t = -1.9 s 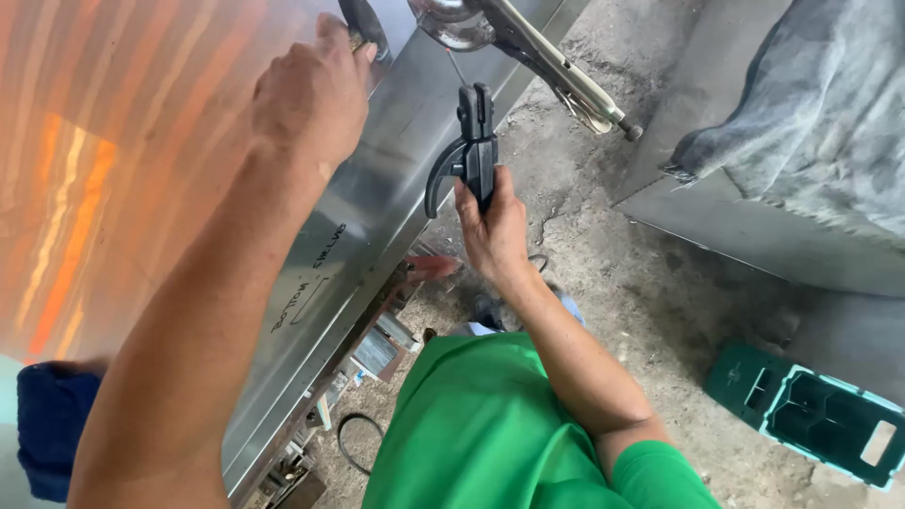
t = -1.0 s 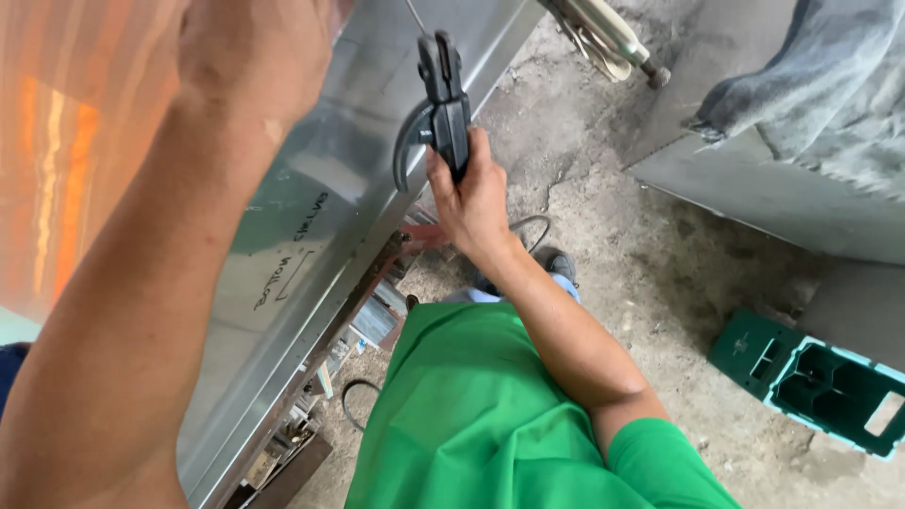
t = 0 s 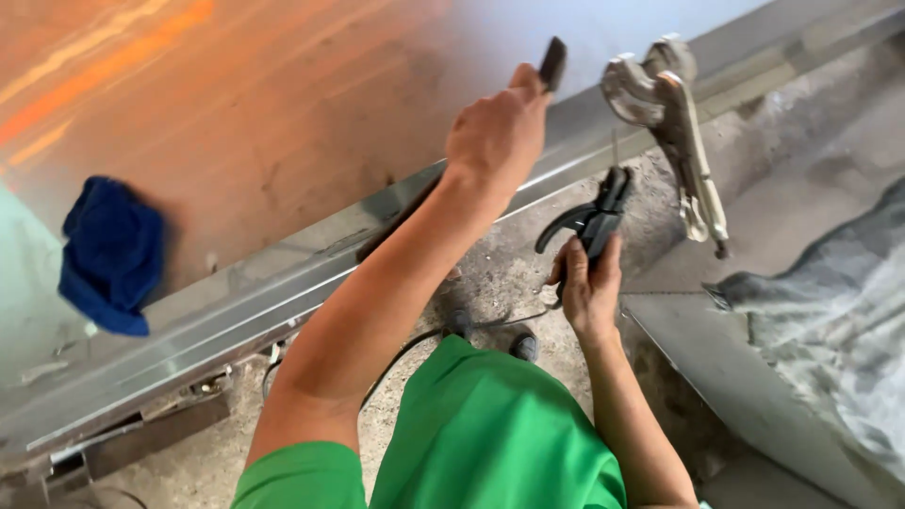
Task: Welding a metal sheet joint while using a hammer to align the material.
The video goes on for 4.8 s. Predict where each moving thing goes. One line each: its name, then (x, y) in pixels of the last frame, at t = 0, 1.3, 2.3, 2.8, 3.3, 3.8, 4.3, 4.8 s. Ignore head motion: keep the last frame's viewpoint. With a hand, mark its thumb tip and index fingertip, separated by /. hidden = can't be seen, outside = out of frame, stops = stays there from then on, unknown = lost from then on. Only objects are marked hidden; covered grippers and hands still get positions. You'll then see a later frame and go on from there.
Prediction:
hammer with yellow and black handle: (552, 66) (558, 114) (503, 158) stops
black welding electrode holder with rod and cable: (601, 223) (793, 268) (693, 141) (659, 137) stops
left hand: (537, 100)/(514, 106) (561, 138)/(524, 136) (514, 175)/(491, 198) (513, 176)/(495, 203) stops
right hand: (575, 241)/(581, 242) (782, 304)/(799, 262) (734, 156)/(697, 110) (697, 148)/(669, 108) (688, 144)/(665, 104) stops

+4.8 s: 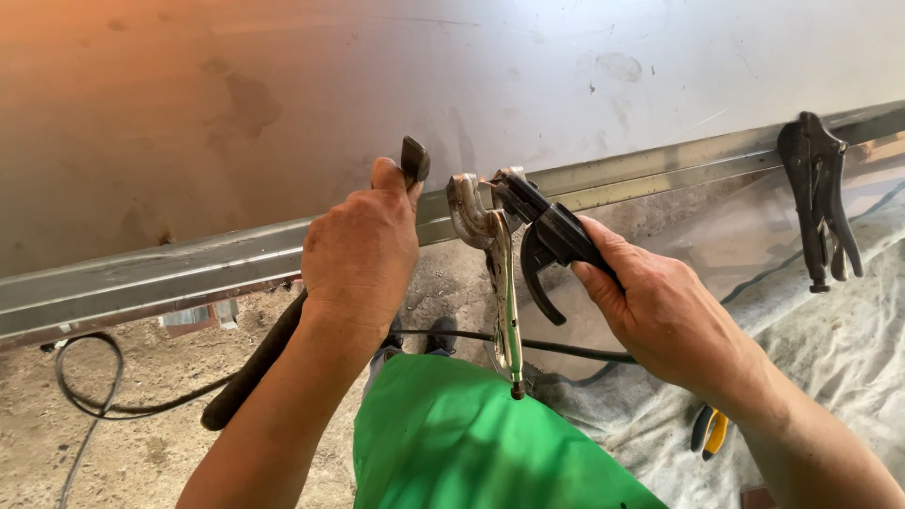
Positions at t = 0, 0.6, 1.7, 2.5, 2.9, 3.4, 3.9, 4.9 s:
hammer with yellow and black handle: (414, 161) (406, 158) (511, 107) (691, 122) (693, 127) (695, 125) (697, 122) (682, 125)
black welding electrode holder with rod and cable: (559, 232) (554, 234) (702, 324) (628, 254) (625, 246) (625, 242) (620, 236) (625, 243)
left hand: (417, 185)/(383, 200) (406, 189)/(376, 201) (513, 135)/(459, 138) (684, 143)/(648, 116) (680, 151)/(650, 123) (685, 148)/(654, 121) (687, 149)/(651, 123) (674, 148)/(643, 121)
right hand: (581, 263)/(579, 208) (574, 268)/(570, 208) (691, 347)/(682, 323) (612, 273)/(625, 274) (612, 262)/(633, 264) (610, 257)/(633, 259) (603, 252)/(625, 254) (610, 257)/(627, 257)

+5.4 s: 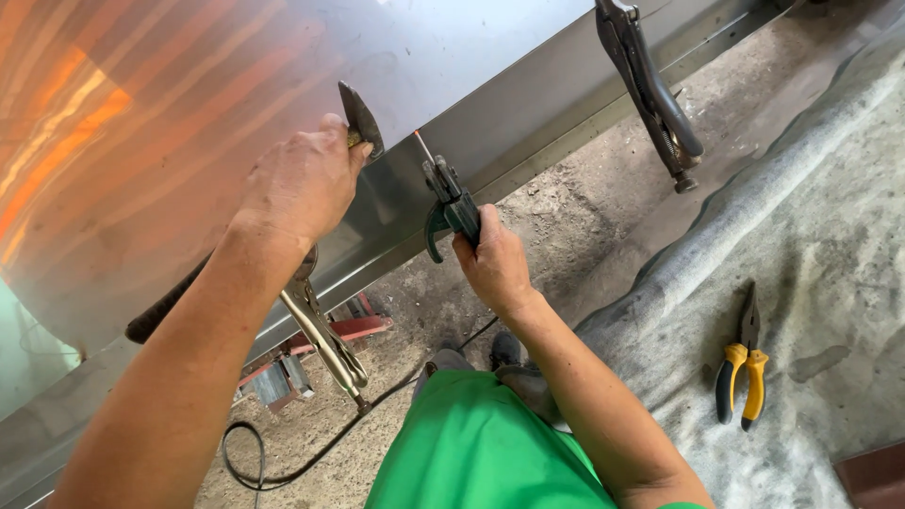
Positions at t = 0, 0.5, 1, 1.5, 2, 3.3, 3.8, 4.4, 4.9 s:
hammer with yellow and black handle: (361, 122) (352, 116) (343, 125) (380, 120) (450, 92) (458, 65) (480, 64) (565, 76) (563, 87)
black welding electrode holder with rod and cable: (458, 211) (457, 207) (482, 204) (498, 200) (517, 167) (546, 166) (544, 169) (566, 182) (550, 174)
left hand: (364, 143)/(332, 150) (362, 145)/(331, 153) (367, 138)/(336, 139) (399, 133)/(369, 137) (431, 101)/(397, 105) (437, 88)/(417, 105) (441, 100)/(407, 100) (510, 115)/(468, 94) (500, 123)/(455, 99)
right hand: (458, 232)/(474, 221) (455, 229)/(470, 217) (471, 226)/(487, 214) (482, 217)/(496, 212) (505, 189)/(525, 183) (536, 199)/(555, 187) (533, 199)/(553, 188) (545, 205)/(562, 187) (536, 193)/(554, 188)

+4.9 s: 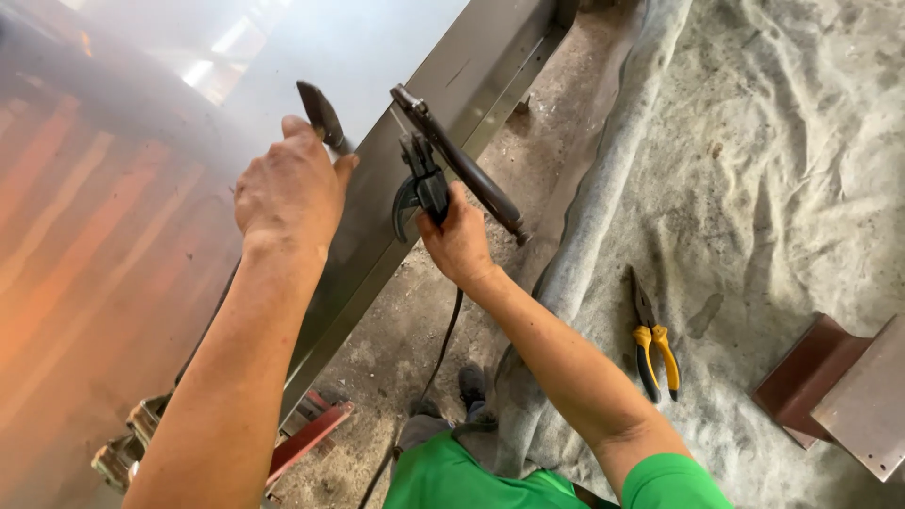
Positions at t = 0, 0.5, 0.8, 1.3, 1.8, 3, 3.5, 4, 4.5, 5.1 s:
hammer with yellow and black handle: (324, 117) (331, 115) (332, 114) (346, 89) (361, 99) (171, 394) stops
black welding electrode holder with rod and cable: (430, 188) (431, 189) (432, 189) (471, 267) (528, 261) (570, 239) (547, 295) (605, 318) (533, 357) (517, 396)
dark blue cloth: hidden hidden hidden hidden hidden outside (167, 492) outside (286, 329) (400, 182)
left hand: (354, 160)/(301, 153) (360, 161)/(304, 157) (355, 149)/(305, 146) (368, 106)/(337, 129) (376, 100)/(347, 118) outside (237, 455)/(227, 419) outside (312, 339)/(302, 295) (429, 188)/(432, 176)
right hand: (424, 210)/(439, 200) (422, 211)/(436, 199) (423, 213)/(436, 201) (448, 291)/(451, 265) (496, 286)/(503, 278) (555, 244)/(566, 256) (526, 304)/(531, 300) (579, 333)/(585, 332) (505, 367)/(509, 367) (497, 415)/(501, 408)

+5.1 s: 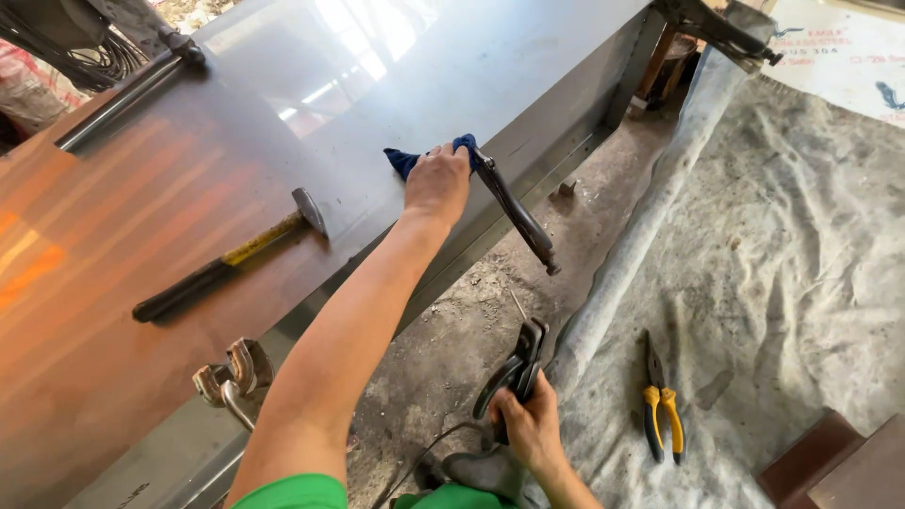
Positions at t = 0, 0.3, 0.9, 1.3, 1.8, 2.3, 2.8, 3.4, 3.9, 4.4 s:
hammer with yellow and black handle: (252, 249) (252, 249) (252, 249) (252, 249) (322, 136) outside outside outside outside outside
black welding electrode holder with rod and cable: (522, 368) (524, 361) (591, 347) (742, 283) (734, 115) (640, 96) (606, 74) (602, 71) (598, 82) (593, 83)
dark blue cloth: (433, 156) (438, 150) (370, 201) (237, 146) (214, 145) stops
left hand: (457, 168)/(460, 159) (466, 164)/(468, 159) (380, 237)/(386, 227) (223, 144)/(217, 121) (279, 169)/(273, 160) outside outside/(536, 12) outside/(535, 3) outside/(542, 14) outside/(545, 16)
right hand: (501, 384)/(506, 378) (500, 378)/(501, 371) (552, 348)/(556, 346) (702, 272)/(697, 281) (702, 114)/(695, 120) (613, 110)/(617, 110) (587, 84)/(591, 88) (583, 79)/(585, 85) (580, 93)/(583, 99) (575, 98)/(579, 101)

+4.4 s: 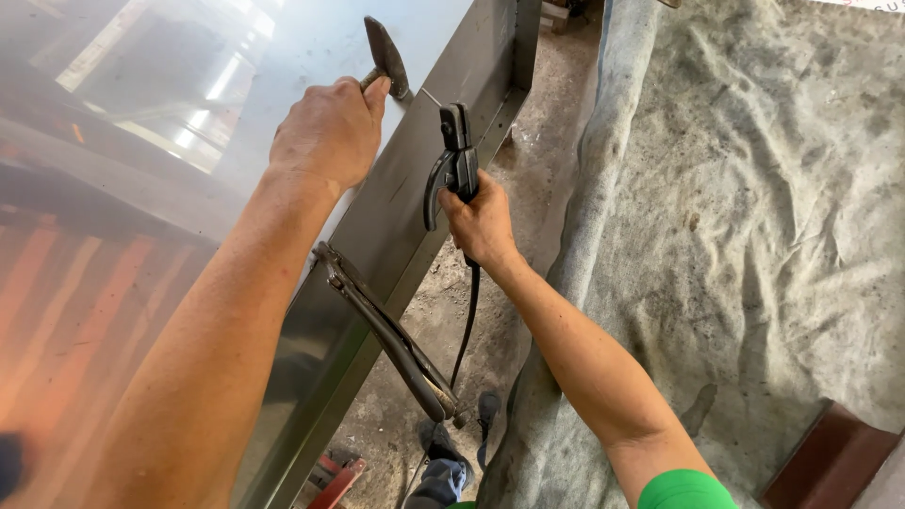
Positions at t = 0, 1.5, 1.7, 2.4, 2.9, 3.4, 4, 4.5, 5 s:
hammer with yellow and black handle: (385, 59) (385, 49) (388, 57) (382, 39) outside outside outside outside outside
black welding electrode holder with rod and cable: (461, 165) (459, 161) (468, 159) (469, 140) (473, 43) (474, 34) (476, 36) (481, 41) (496, 48)
left hand: (379, 81)/(355, 123) (355, 110)/(350, 108) (378, 80)/(346, 113) (367, 64)/(339, 100) outside/(356, 30) outside/(370, 15) outside/(368, 2) outside outside
right hand: (442, 192)/(449, 194) (443, 187)/(446, 180) (444, 183)/(448, 169) (448, 162)/(453, 167) (451, 66)/(458, 78) (452, 57)/(460, 67) (459, 63)/(466, 71) (463, 65)/(469, 77) (474, 67)/(480, 76)

